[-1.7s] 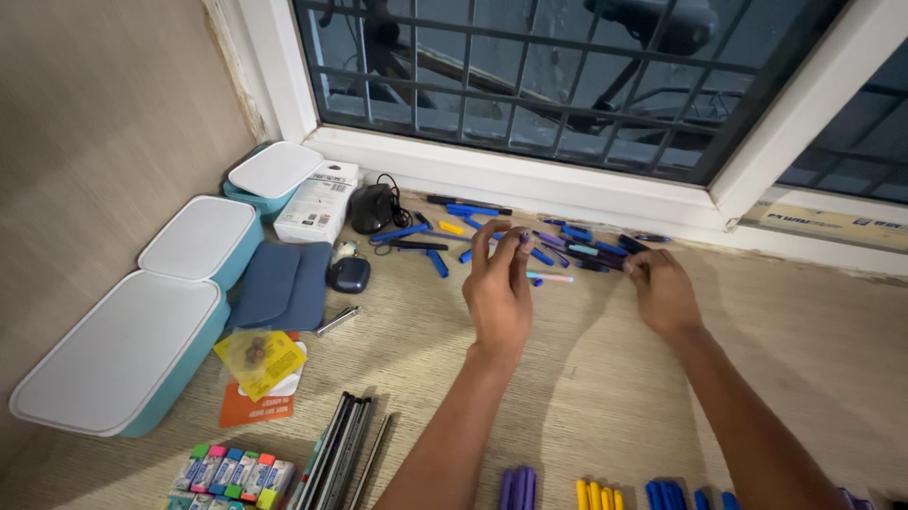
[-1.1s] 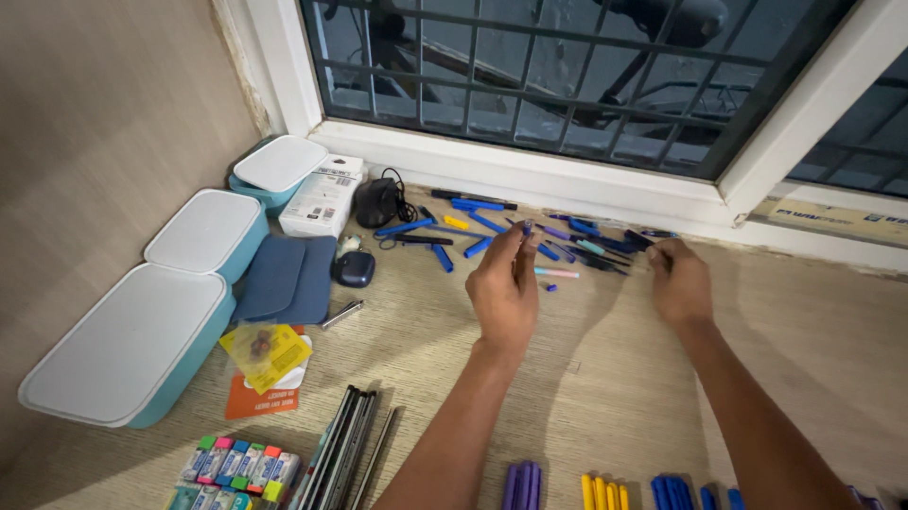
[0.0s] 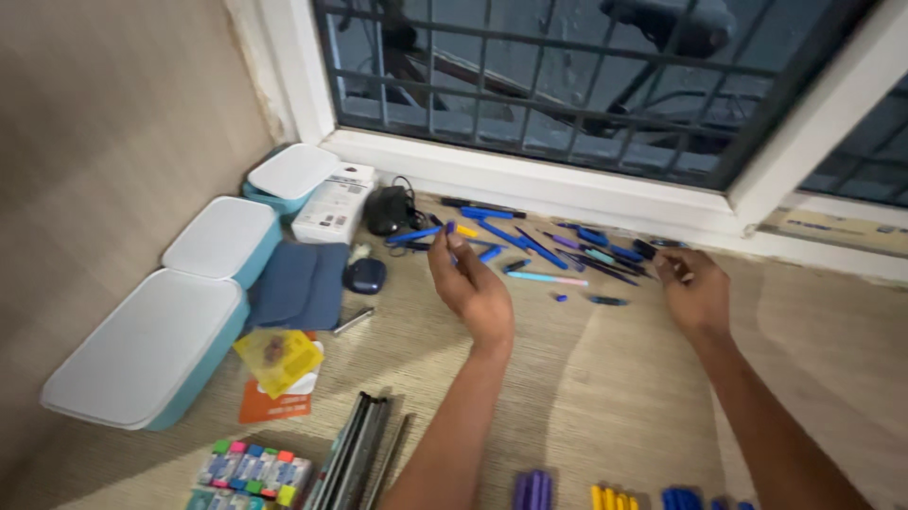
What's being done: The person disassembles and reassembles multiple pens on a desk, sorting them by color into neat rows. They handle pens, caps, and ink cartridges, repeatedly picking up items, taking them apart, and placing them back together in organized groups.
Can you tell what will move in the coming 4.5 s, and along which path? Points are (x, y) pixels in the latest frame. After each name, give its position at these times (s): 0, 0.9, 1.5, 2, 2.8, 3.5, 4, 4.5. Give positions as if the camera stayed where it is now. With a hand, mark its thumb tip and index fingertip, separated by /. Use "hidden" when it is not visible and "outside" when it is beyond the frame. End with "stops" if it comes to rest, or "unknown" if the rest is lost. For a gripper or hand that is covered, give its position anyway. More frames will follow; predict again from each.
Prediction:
clear pen with purple-blue grip: (453, 241) (421, 235) (423, 233) (422, 234) (395, 272) (416, 253) (433, 243) (447, 239)
left hand: (455, 240)/(451, 225) (428, 239)/(424, 225) (428, 237)/(429, 224) (424, 237)/(422, 220) (400, 266)/(399, 260) (410, 241)/(431, 243) (435, 238)/(451, 242) (449, 235)/(462, 240)
right hand: (660, 262)/(662, 251) (537, 226)/(522, 210) (501, 230)/(489, 217) (516, 217)/(510, 206) (466, 276)/(437, 253) (603, 258)/(597, 242) (622, 284)/(636, 255) (619, 297)/(616, 279)

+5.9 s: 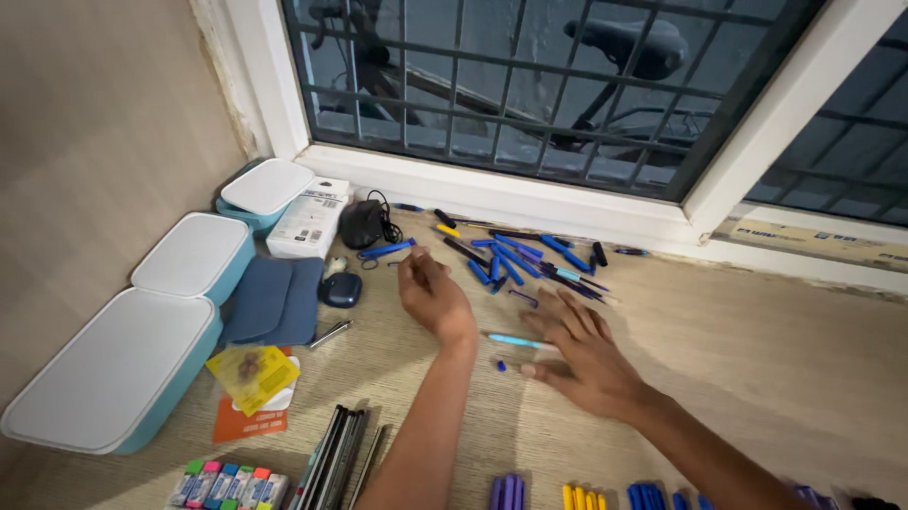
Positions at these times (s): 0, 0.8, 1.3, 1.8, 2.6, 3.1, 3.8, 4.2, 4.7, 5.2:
clear pen with purple-blue grip: (417, 258) (426, 266) (433, 264) hidden hidden (491, 242) (503, 258) (492, 256) (470, 233) (495, 245)
thin dark ink refill: hidden hidden hidden hidden (585, 275) (575, 244) (637, 236) (616, 226) (619, 238) (573, 206)
light blue and pink pen: (522, 341) (525, 318) stops
left hand: (418, 252)/(431, 252) (430, 250)/(401, 245) (444, 253)/(444, 245) (477, 283)/(448, 271) (465, 283)/(453, 273) (490, 251)/(489, 239) (515, 255)/(514, 246) (507, 254)/(504, 240) (482, 233)/(490, 228) (498, 245)/(502, 234)
right hand: (526, 372)/(526, 316) (597, 296)/(600, 289) (605, 296)/(602, 295) (620, 283)/(620, 278) (576, 290)/(579, 289) (591, 265)/(591, 270) (585, 247)/(582, 241) (577, 241)/(573, 241) (599, 240)/(593, 232) (615, 202)/(609, 204)

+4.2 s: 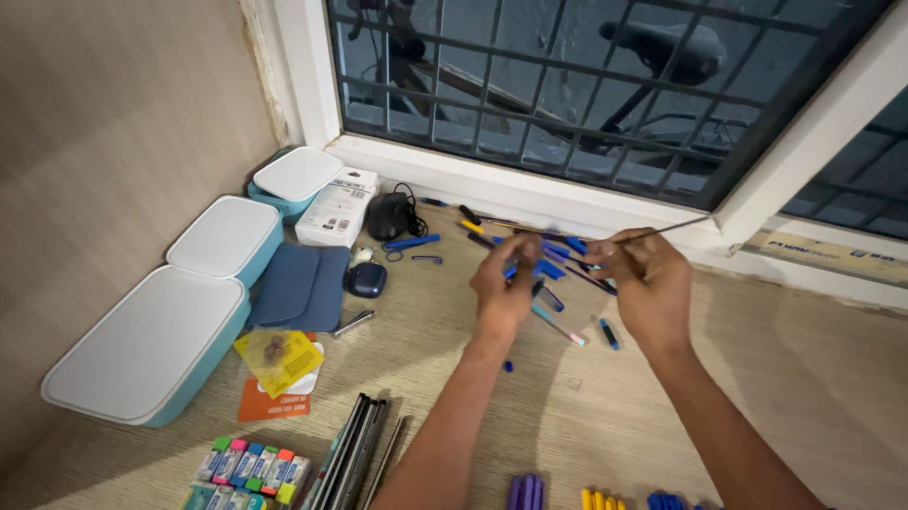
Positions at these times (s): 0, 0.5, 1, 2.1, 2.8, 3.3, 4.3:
clear pen with purple-blue grip: (521, 256) (502, 231) (526, 245) (526, 246) (527, 247) (528, 247) (458, 231)
thin dark ink refill: (653, 232) (655, 245) (615, 209) (610, 221) (607, 223) (602, 230) hidden
left hand: (536, 255)/(534, 241) (515, 232)/(522, 228) (529, 245)/(533, 234) (532, 246)/(537, 236) (533, 249)/(538, 242) (535, 247)/(540, 240) (466, 240)/(462, 223)
right hand: (611, 246)/(607, 245) (635, 246)/(628, 238) (660, 207)/(653, 209) (657, 216)/(650, 212) (660, 221)/(650, 218) (656, 229)/(641, 221) (530, 375)/(515, 368)

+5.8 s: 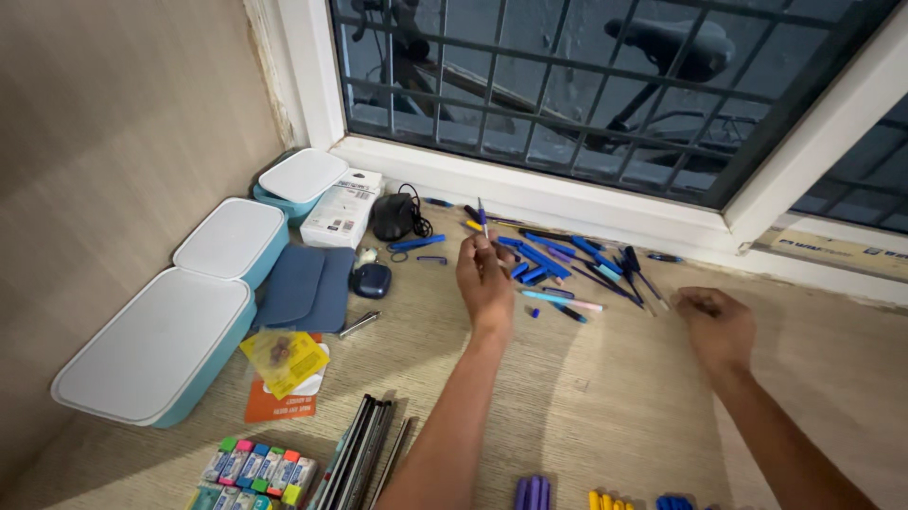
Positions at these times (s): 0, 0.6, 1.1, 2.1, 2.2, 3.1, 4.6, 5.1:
clear pen with purple-blue grip: (484, 231) (469, 231) (459, 234) (532, 239) (522, 233) (567, 278) (589, 306) (587, 305)
left hand: (485, 239)/(499, 239) (474, 243)/(474, 236) (462, 238)/(466, 240) (532, 245)/(529, 238) (521, 239)/(528, 239) (577, 280)/(579, 271) (592, 312)/(592, 305) (588, 307)/(587, 302)
right hand: (678, 302)/(677, 296) (673, 280)/(670, 264) (664, 261)/(664, 249) (640, 247)/(639, 248) (643, 247)/(639, 248) (640, 305)/(637, 295) (624, 304)/(615, 317) (622, 305)/(615, 310)

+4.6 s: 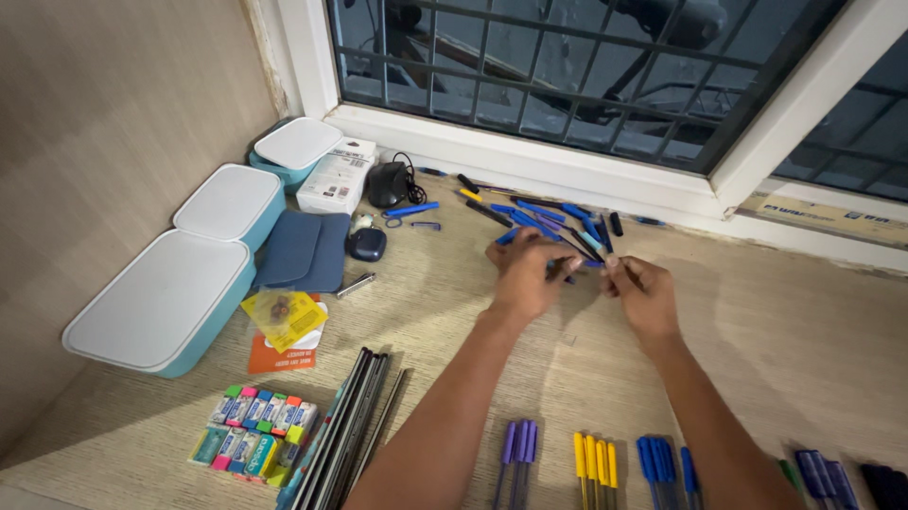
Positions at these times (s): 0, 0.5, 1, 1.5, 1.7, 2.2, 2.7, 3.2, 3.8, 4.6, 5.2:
clear pen with purple-blue grip: (576, 262) (574, 262) (573, 263) (573, 260) (572, 258) (578, 260) (581, 265) (580, 260) (479, 197) (499, 204) (520, 206)
left hand: (578, 266)/(578, 260) (574, 262)/(573, 258) (569, 266)/(565, 262) (571, 263)/(571, 258) (572, 257)/(569, 257) (579, 255)/(580, 249) (575, 266)/(580, 264) (574, 260)/(579, 261) (479, 205)/(494, 205) (511, 209)/(502, 200) (522, 207)/(517, 205)
right hand: (610, 261)/(601, 274) (608, 262)/(601, 267) (604, 262)/(599, 275) (606, 258)/(600, 268) (607, 266)/(600, 268) (608, 261)/(602, 273) (612, 255)/(606, 281) (609, 262)/(604, 276) (592, 269)/(592, 273) (580, 261)/(576, 250) (558, 250)/(542, 236)

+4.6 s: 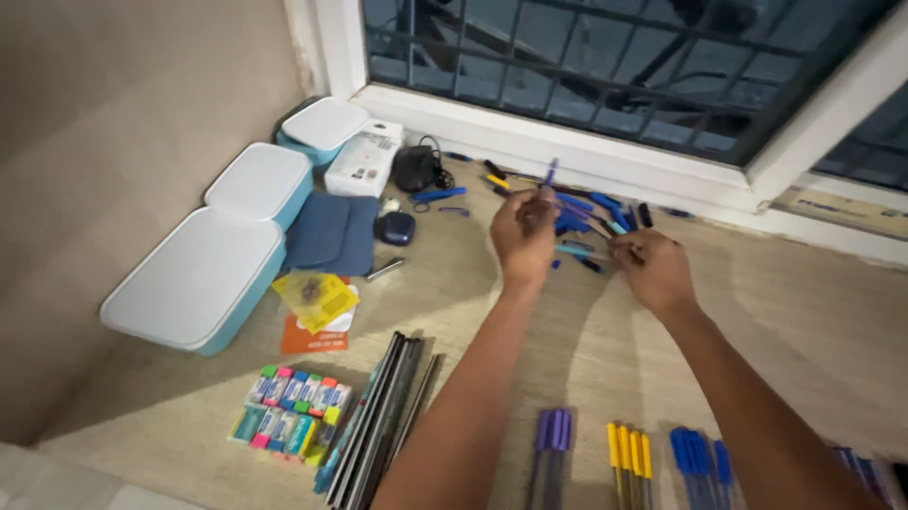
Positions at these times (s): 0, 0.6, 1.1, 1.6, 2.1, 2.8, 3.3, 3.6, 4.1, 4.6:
clear pen with purple-blue grip: (546, 188) (567, 191) (574, 213) (600, 234) (619, 244) (836, 316) outside outside outside outside
clear pen cap with purple clip: (577, 244) hidden hidden (645, 242) (638, 245) (838, 280) outside (899, 481) (891, 501) hidden
left hand: (556, 195)/(547, 185) (568, 193)/(562, 191) (570, 214)/(573, 210) (582, 246)/(597, 236) (610, 242)/(617, 234) (798, 339)/(801, 330) (837, 469)/(847, 473) (896, 490)/outside (729, 336)/(726, 295) (535, 291)/(538, 275)
right hand: (619, 252)/(616, 241) (598, 240)/(582, 225) (608, 242)/(594, 227) (658, 244)/(649, 239) (645, 245)/(638, 240) (822, 306)/(832, 260) outside outside/(897, 457) outside/(906, 445) (751, 402)/(740, 364)

